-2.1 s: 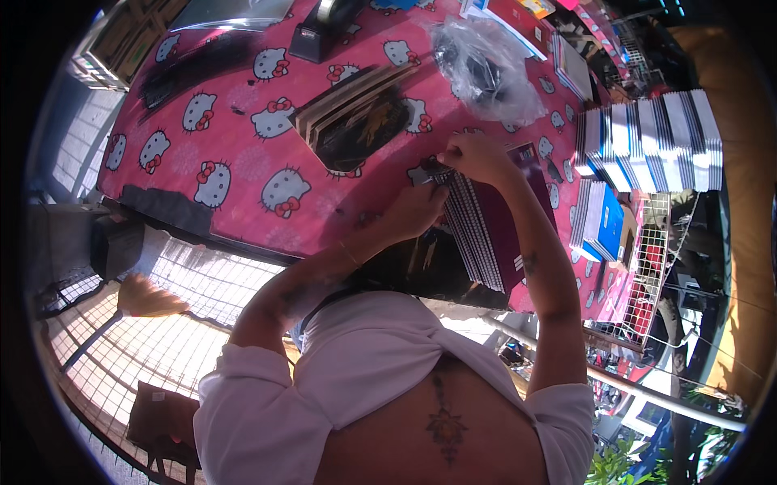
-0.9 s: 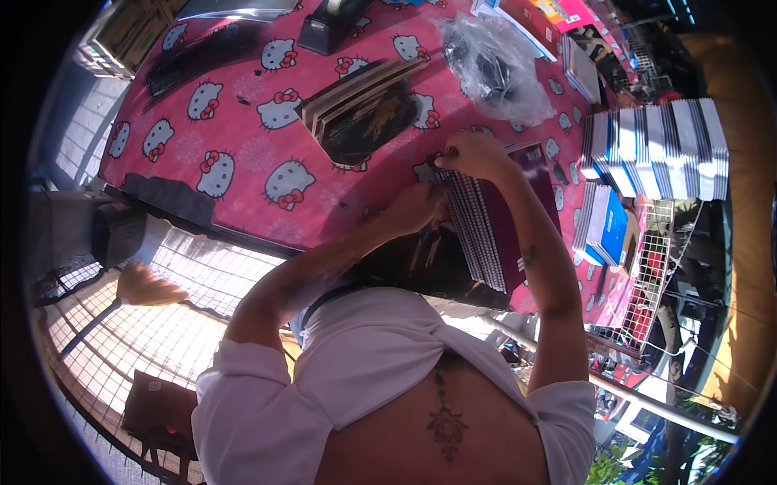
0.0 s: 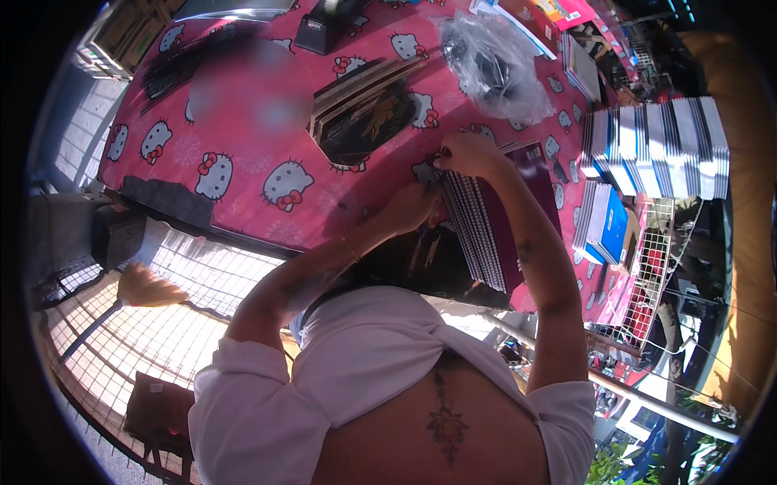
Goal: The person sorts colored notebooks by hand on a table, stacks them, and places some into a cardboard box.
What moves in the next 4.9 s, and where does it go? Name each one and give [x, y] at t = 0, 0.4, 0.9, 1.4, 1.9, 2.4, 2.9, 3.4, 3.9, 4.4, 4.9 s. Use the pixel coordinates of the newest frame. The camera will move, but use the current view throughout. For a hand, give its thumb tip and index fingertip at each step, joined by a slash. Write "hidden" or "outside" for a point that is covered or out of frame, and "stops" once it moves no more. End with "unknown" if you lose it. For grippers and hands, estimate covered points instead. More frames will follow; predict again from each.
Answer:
left hand: [438, 186]/[435, 205] [433, 188]/[433, 208] [432, 190]/[432, 210] [430, 187]/[430, 209] [433, 186]/[429, 207] [415, 175]/[410, 190] [438, 181]/[441, 199] [433, 182]/[437, 197] [432, 186]/[436, 194] [429, 184]/[432, 199] [430, 186]/[428, 202]
right hand: [439, 162]/[447, 153] [434, 157]/[446, 151] [433, 160]/[442, 152] [430, 159]/[441, 153] [432, 161]/[438, 155] [452, 120]/[459, 108] [490, 151]/[500, 141] stops

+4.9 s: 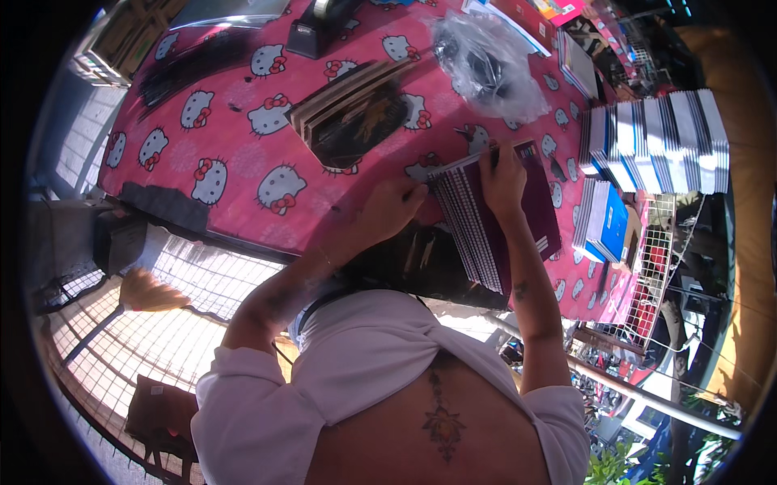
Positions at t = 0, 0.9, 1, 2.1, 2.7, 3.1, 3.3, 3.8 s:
left hand: [424, 187]/[422, 204] [417, 192]/[417, 205] [422, 193]/[411, 185] [412, 188]/[408, 193] [408, 184]/[409, 197] [412, 187]/[411, 197] [416, 185]/[405, 175] [414, 194]/[407, 198]

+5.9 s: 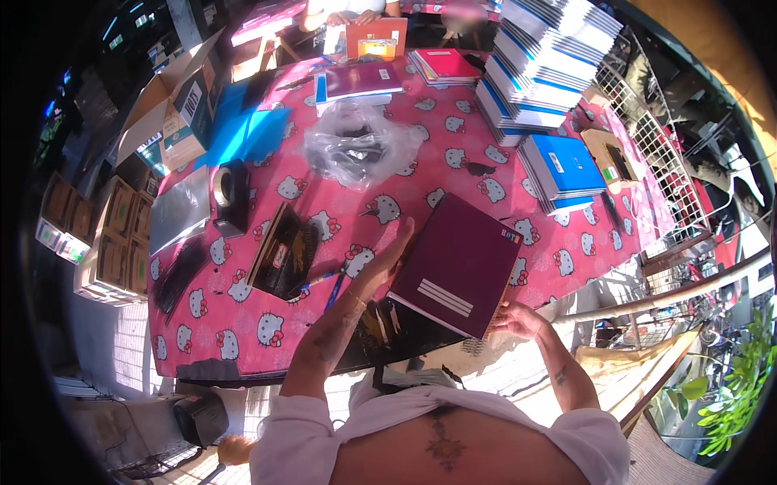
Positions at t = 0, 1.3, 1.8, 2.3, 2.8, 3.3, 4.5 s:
blue-handled pliers: [331, 284] [399, 298] [398, 298] [405, 303] [404, 289] [402, 289] [415, 301]
left hand: [407, 222]/[420, 235] [395, 278]/[405, 279] [394, 274]/[401, 276] [400, 282]/[407, 277] [402, 275]/[406, 279] [397, 276]/[405, 281] [405, 281]/[409, 284]
right hand: [500, 308]/[492, 308] [378, 254]/[377, 245] [374, 253]/[377, 244] [378, 252]/[376, 241] [381, 251]/[380, 242] [375, 258]/[381, 246] [375, 253]/[377, 239]

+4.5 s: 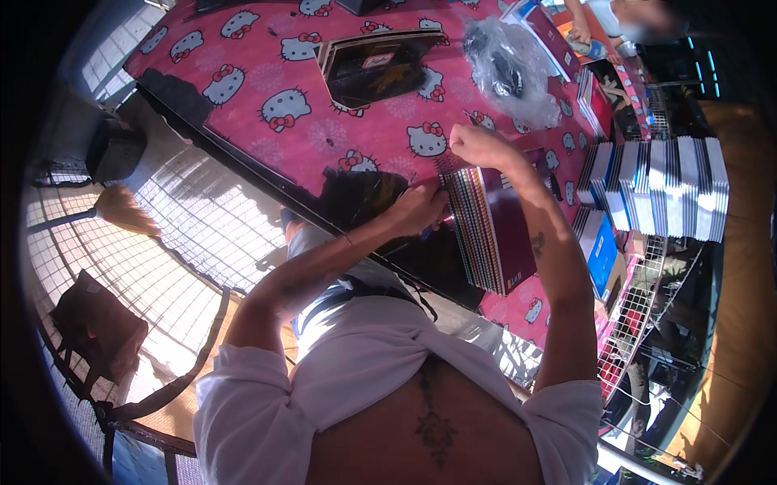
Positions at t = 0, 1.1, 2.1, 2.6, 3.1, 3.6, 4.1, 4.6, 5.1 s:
blue-handled pliers: [431, 218] [429, 213] [431, 213] [429, 214] [422, 215] [420, 215] [417, 214] [352, 179] [416, 206]
left hand: [445, 195]/[441, 200] [443, 193]/[440, 197] [443, 191]/[438, 196] [439, 190]/[437, 194] [436, 190]/[437, 190] [430, 191]/[439, 183] [435, 189]/[436, 198] [359, 183]/[357, 182] [433, 183]/[432, 189]
right hand: [444, 147]/[454, 140] [438, 164]/[450, 156] [442, 165]/[454, 162] [433, 164]/[447, 161] [428, 164]/[430, 159] [438, 168]/[441, 160] [434, 156]/[446, 151] [520, 68]/[524, 71] [466, 188]/[478, 150]

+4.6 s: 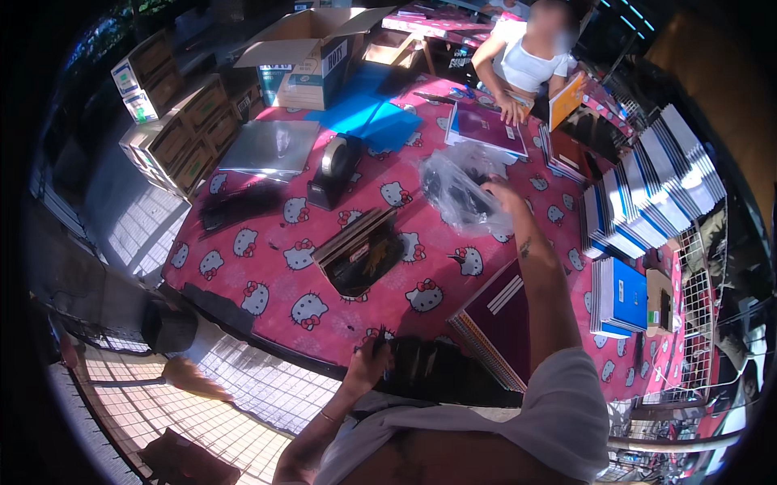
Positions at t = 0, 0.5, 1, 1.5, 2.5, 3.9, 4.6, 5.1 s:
blue-handled pliers: [379, 346] [433, 355] stops
left hand: [385, 348]/[384, 346] [438, 332]/[443, 333] [441, 332]/[442, 326] [436, 327]/[442, 333] stops
right hand: [480, 182]/[486, 179] [465, 325]/[462, 292] [462, 325]/[461, 301] [464, 324]/[463, 300] [463, 323]/[458, 304] stops

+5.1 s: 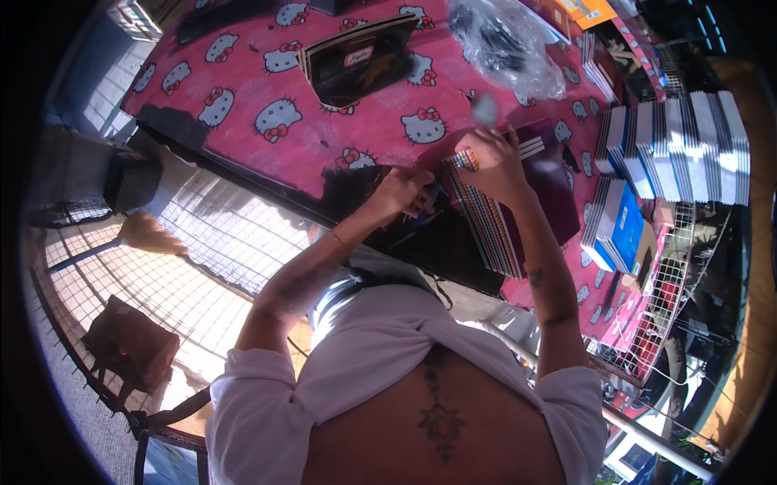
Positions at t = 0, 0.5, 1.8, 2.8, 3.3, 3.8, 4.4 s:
stack of maroon spiral notebooks: [511, 198] [511, 196] [511, 196] [511, 197] [515, 191] [527, 200] [523, 195]
blue-handled pliers: [425, 202] [420, 201] [417, 196] [430, 189] [376, 118] [381, 132] hidden
left hand: [427, 175]/[434, 180] [425, 173]/[427, 186] [426, 176]/[423, 177] [429, 181]/[422, 178] [402, 151]/[420, 115] [487, 208]/[542, 209] [508, 211]/[546, 223]
right hand: [464, 166]/[465, 149] [463, 169]/[465, 149] [462, 165]/[463, 147] [461, 167]/[462, 148] [556, 144]/[570, 124] [546, 162]/[545, 155] [548, 162]/[548, 155]

